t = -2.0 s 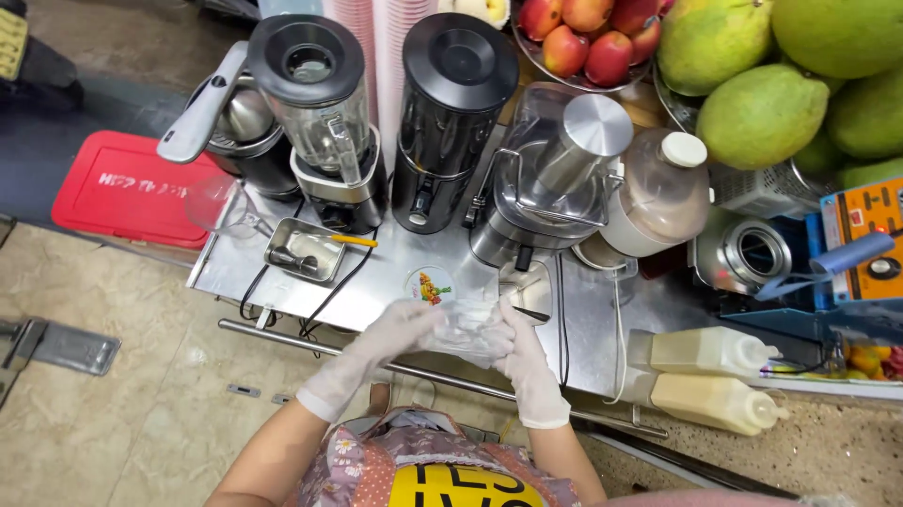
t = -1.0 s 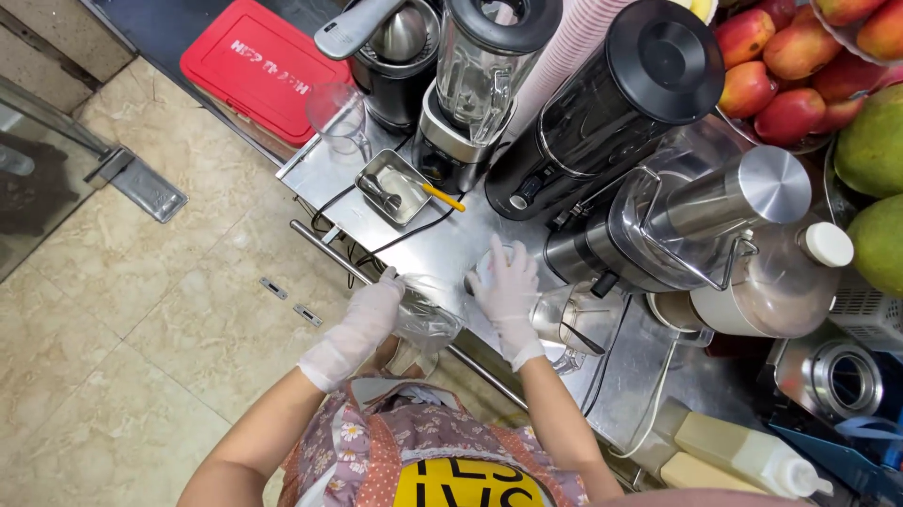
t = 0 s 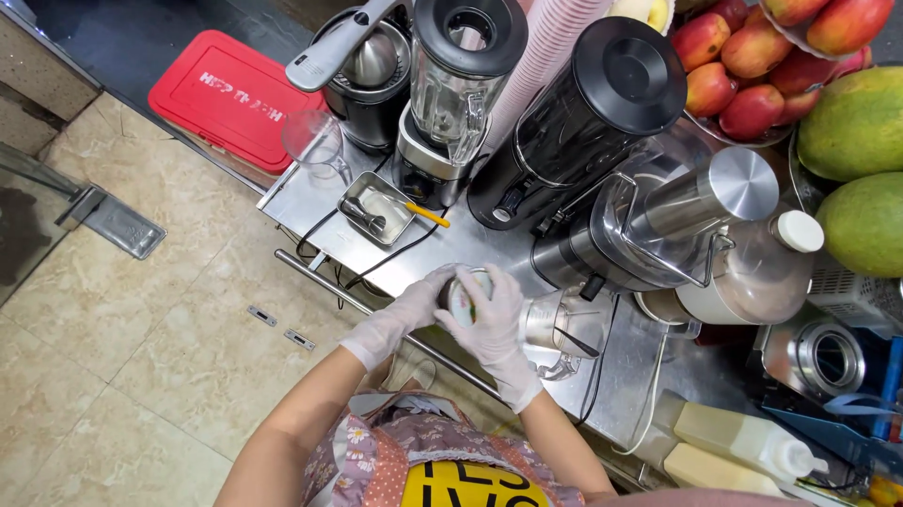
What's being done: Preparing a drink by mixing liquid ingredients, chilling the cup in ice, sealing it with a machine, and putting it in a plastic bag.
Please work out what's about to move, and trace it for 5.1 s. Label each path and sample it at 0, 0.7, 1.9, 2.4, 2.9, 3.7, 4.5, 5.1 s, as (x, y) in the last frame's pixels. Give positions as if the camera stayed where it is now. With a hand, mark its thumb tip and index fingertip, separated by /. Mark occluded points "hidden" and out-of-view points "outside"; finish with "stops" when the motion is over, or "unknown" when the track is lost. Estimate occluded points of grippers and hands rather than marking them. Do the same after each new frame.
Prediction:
sealed drink cup with fruit-print lid: (470, 293) (499, 281) (529, 294) stops
crumpled clear plastic bag: (443, 307) (419, 261) (395, 190) hidden hidden hidden (378, 183) (378, 183)
clear plastic cup carrier bag: hidden hidden hidden outside outside (675, 466) (636, 302) (535, 345)
left hand: (446, 319)/(452, 269) (383, 284)/(382, 259) (413, 220)/(403, 172) unknown
right hand: (443, 314)/(468, 269) (475, 291)/(504, 252) (766, 434)/(779, 438) outside outside (692, 481)/(661, 484) (598, 346)/(598, 341) (558, 316)/(543, 308)

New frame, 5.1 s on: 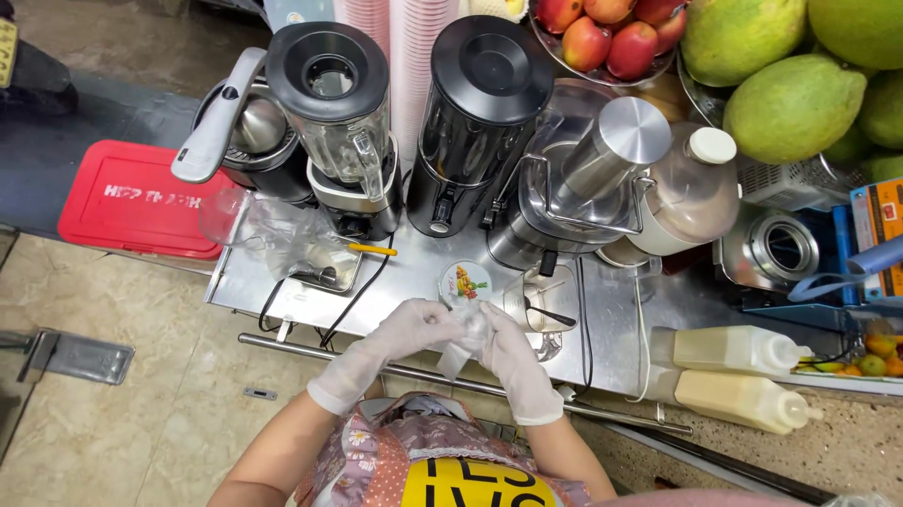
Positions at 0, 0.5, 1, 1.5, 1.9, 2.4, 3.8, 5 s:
sealed drink cup with fruit-print lid: (464, 284) (464, 284) (464, 284) (464, 284) (462, 276) (402, 304) hidden (298, 184)
clear plastic cup carrier bag: (464, 338) (422, 332) (396, 333) (389, 322) (396, 313) (385, 316) hidden (233, 144)
left hand: (458, 333)/(451, 333) (413, 310)/(405, 323) (378, 347)/(392, 322) (347, 335)/(350, 320) (358, 337)/(363, 308) (397, 333)/(380, 287) (285, 35)/(282, 34) (90, 78)/(79, 42)
right hand: (486, 303)/(471, 300) (450, 324)/(457, 306) (438, 351)/(430, 307) (452, 318)/(446, 301) (441, 284)/(465, 234) (404, 304)/(425, 256) (287, 228)/(275, 212) (244, 191)/(267, 97)

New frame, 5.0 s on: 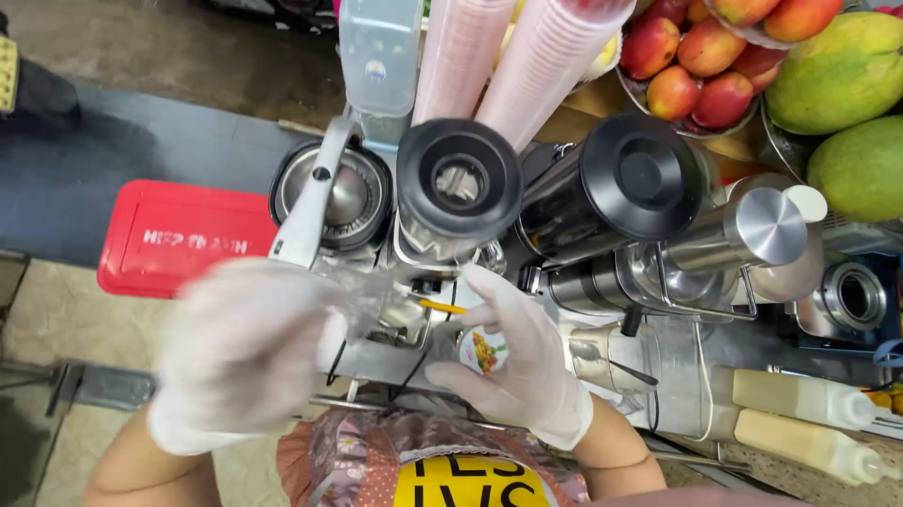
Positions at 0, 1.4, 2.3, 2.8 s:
sealed drink cup with fruit-print lid: (483, 348) (496, 354) (507, 380) (505, 368)
clear plastic cup carrier bag: (459, 352) (504, 382) (505, 394) (505, 383)
left hand: (316, 304)/(327, 288) (496, 384)/(485, 340) (478, 355)/(490, 359) (477, 367)/(487, 365)
right hand: (437, 370)/(470, 274) (528, 374)/(534, 353) (537, 404)/(535, 355) (525, 390)/(533, 356)

